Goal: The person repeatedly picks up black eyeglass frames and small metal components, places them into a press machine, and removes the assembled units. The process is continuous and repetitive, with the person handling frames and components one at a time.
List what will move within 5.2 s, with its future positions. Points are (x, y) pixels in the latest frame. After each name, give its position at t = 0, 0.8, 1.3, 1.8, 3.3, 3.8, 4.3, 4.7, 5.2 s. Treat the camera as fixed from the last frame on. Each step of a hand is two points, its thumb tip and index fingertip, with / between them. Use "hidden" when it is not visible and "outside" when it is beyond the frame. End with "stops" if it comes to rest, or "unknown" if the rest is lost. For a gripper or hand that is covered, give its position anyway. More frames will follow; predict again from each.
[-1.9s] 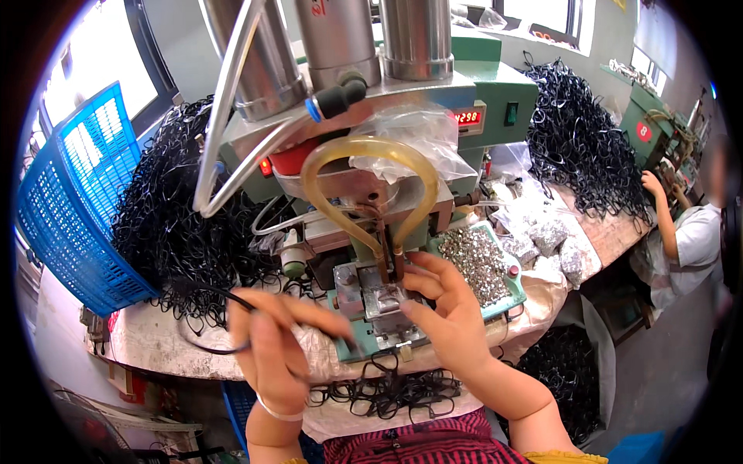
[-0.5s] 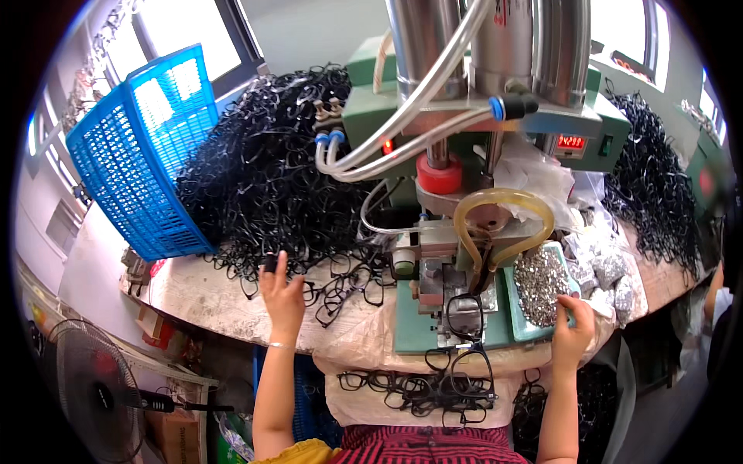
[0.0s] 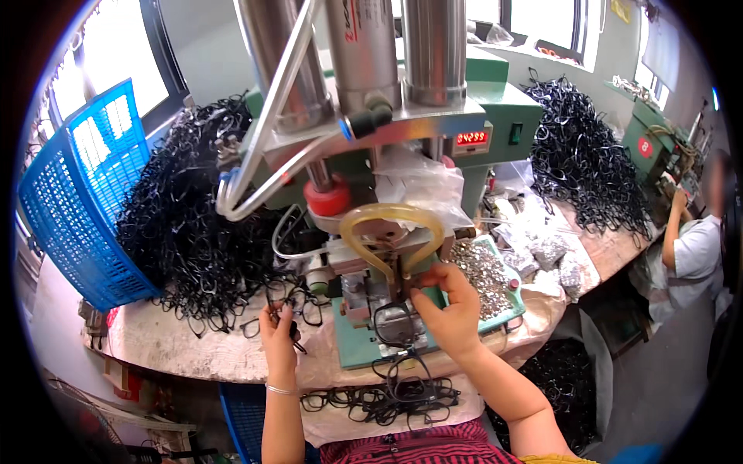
black eyeglass frame: (282, 325) (404, 355) (412, 350) (412, 350) hidden hidden hidden hidden hidden
black eyeglass frame: hidden hidden hidden hidden (395, 339) (404, 351) stops
left hand: (282, 302)/(282, 302) (412, 329)/(425, 345) (313, 375)/(312, 365) (253, 318)/(253, 311) (405, 367)/(415, 349) (266, 314)/(261, 317) (328, 365)/(324, 382) (407, 406)/(417, 404) (300, 308)/(283, 312)
right hand: (415, 289)/(424, 271) (474, 289)/(480, 279) (500, 285)/(501, 280) (484, 286)/(485, 280) (476, 289)/(480, 280) (512, 279)/(508, 273) (493, 276)/(494, 270) (502, 283)/(503, 277) (403, 295)/(420, 265)

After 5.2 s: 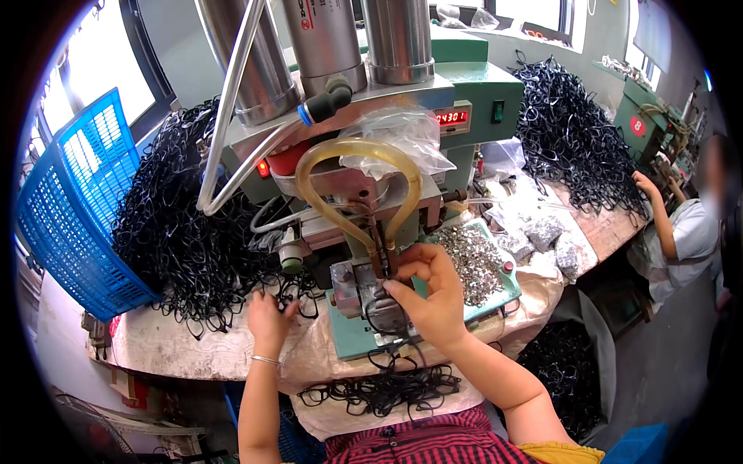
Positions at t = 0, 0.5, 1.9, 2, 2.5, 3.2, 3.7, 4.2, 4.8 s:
black eyeglass frame: (276, 297) (236, 289) (398, 343) (398, 343) (398, 343) (398, 343) hidden hidden hidden
black eyeglass frame: (273, 329) (273, 329) (273, 329) (285, 330) (252, 359) (289, 330) (311, 301) (311, 285) (384, 341)
left hand: (294, 306)/(277, 311) (252, 311)/(229, 296) (269, 348)/(260, 339) (279, 346)/(272, 337) (234, 344)/(247, 348) (243, 338)/(268, 329) (275, 327)/(279, 316) (253, 281)/(270, 295) (394, 372)/(358, 368)
right hand: (391, 285)/(406, 254) (389, 287)/(408, 249) (500, 255)/(496, 252) (482, 246)/(480, 242) (510, 284)/(509, 279) (401, 281)/(413, 248) (390, 287)/(405, 247) (380, 290)/(400, 248) (415, 296)/(421, 254)

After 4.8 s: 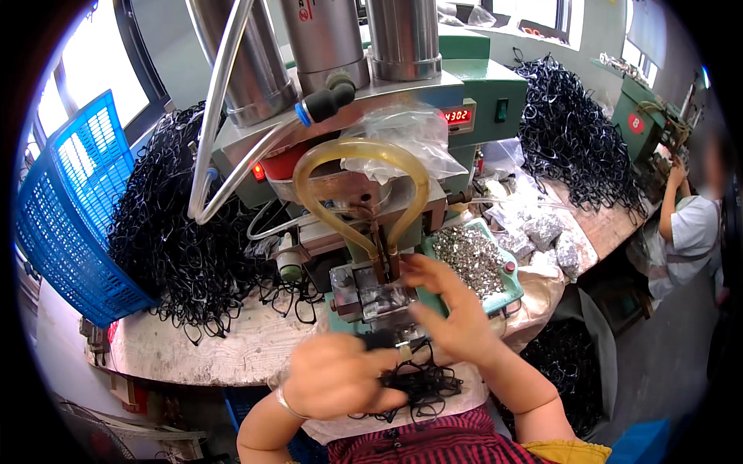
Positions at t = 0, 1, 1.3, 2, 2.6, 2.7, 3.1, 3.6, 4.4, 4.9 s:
bunch of black eyeglass frames: hidden hidden hidden (256, 221) (243, 273) (249, 271) hidden hidden hidden hidden
black eyeglass frame: hidden hidden hidden hidden hidden hidden (222, 308) (397, 345) stops
left hand: (399, 379)/(362, 375) (441, 372)/(414, 374) (445, 371)/(417, 371) (279, 232)/(274, 229) (245, 268)/(240, 274) (246, 266)/(242, 264) (231, 301)/(231, 300) (400, 353)/(406, 336) (429, 358)/(414, 339) (425, 384)/(430, 388)
right hand: (418, 299)/(424, 255) (488, 274)/(487, 269) (509, 249)/(504, 246) (462, 246)/(461, 241) (441, 282)/(442, 270) (415, 278)/(422, 256) (393, 295)/(408, 248) (472, 272)/(474, 264) (465, 248)/(465, 244) (440, 289)/(441, 278)

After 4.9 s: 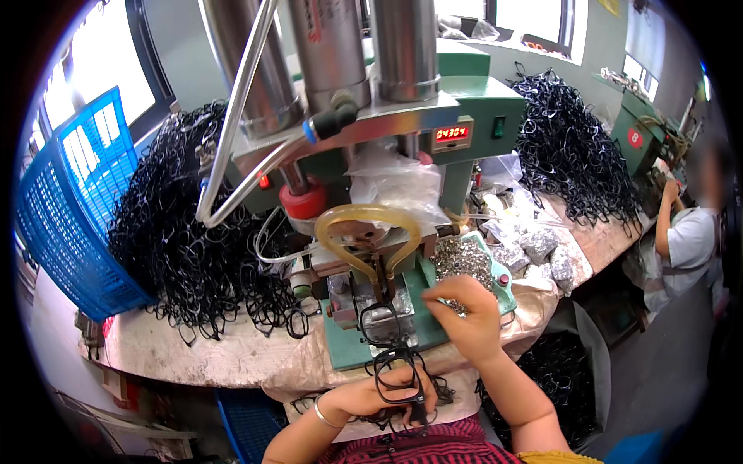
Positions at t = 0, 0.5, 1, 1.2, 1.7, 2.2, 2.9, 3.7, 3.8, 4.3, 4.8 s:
black eyeglass frame: (409, 412) (410, 425) (390, 352) (390, 350) (391, 352) (391, 352) (391, 352) hidden hidden hidden hidden
black eyeglass frame: hidden hidden hidden hidden hidden hidden (243, 306) (385, 345) (387, 348) stops
left hand: (416, 390)/(421, 395) (409, 392)/(421, 408) (396, 339)/(408, 351) (397, 335)/(410, 347) (285, 352)/(286, 351) (235, 286)/(235, 286) (250, 292)/(240, 287) (395, 342)/(403, 356) (396, 341)/(405, 355) (335, 357)/(406, 374) outside
right hand: (433, 298)/(434, 289) (390, 295)/(404, 258) (457, 285)/(461, 272) (460, 284)/(463, 276) (474, 271)/(472, 266) (475, 270)/(476, 265) (394, 295)/(405, 260) (462, 280)/(466, 273) (457, 277)/(460, 271) (497, 277)/(496, 274) (476, 287)/(477, 279)

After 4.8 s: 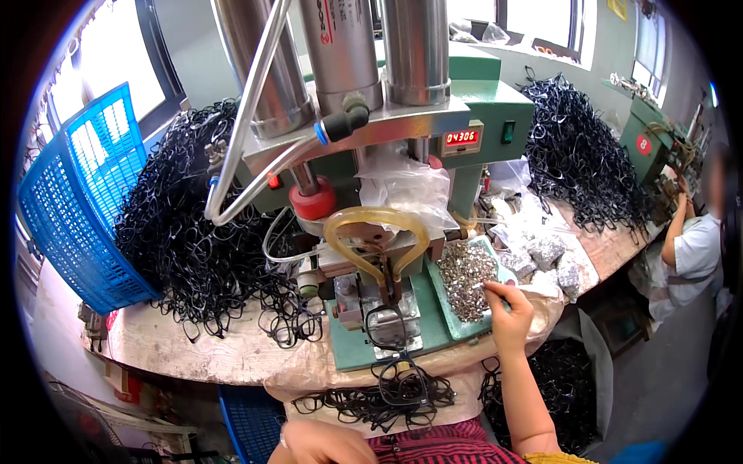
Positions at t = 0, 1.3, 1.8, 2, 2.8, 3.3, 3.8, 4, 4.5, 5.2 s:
black eyeglass frame: hidden hidden hidden hidden (274, 324) (279, 292) (286, 328) (283, 296) (310, 332) (395, 357)
left hand: outside (397, 364)/(406, 357) (341, 391)/(337, 385) (235, 354)/(231, 348) (256, 309)/(262, 311) (273, 309)/(278, 296) (276, 333)/(279, 327) (274, 312)/(276, 305) (319, 326)/(326, 322) (375, 385)/(366, 366)
right hand: (482, 292)/(483, 284) (472, 292)/(473, 282) (482, 279)/(484, 274) (484, 286)/(485, 281) (429, 297)/(431, 287) (397, 296)/(407, 269) (417, 289)/(418, 277) (392, 303)/(406, 269) (405, 317)/(415, 268) (470, 283)/(472, 277)

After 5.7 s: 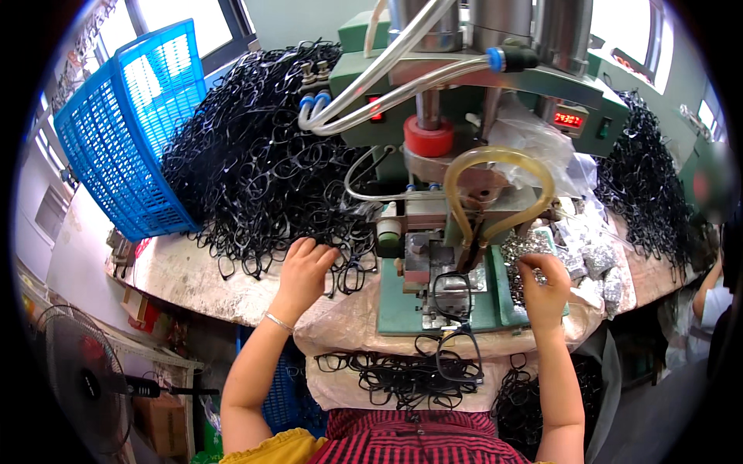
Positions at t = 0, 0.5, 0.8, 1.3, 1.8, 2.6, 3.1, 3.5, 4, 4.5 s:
black eyeglass frame: hidden (304, 272) (335, 279) (371, 272) (448, 307) (452, 328) (452, 328) (452, 328) hidden hidden
black eyeglass frame: hidden hidden hidden hidden hidden (348, 261) (329, 256) (336, 258) (447, 297) (450, 298)
left hand: (320, 263)/(331, 252) (297, 262)/(305, 256) (331, 277)/(335, 270) (391, 278)/(391, 271) (449, 340)/(467, 331) (353, 269)/(357, 260) (326, 245)/(328, 249) (327, 262)/(334, 257) (434, 332)/(447, 327) (450, 341)/(461, 333)
right hand: (525, 269)/(528, 263) (528, 302)/(531, 293) (477, 271)/(491, 251) (473, 292)/(487, 255) (529, 278)/(533, 274) (539, 275)/(541, 269) (494, 279)/(499, 271) (470, 271)/(489, 239) (504, 280)/(511, 260) (512, 274)/(517, 261)

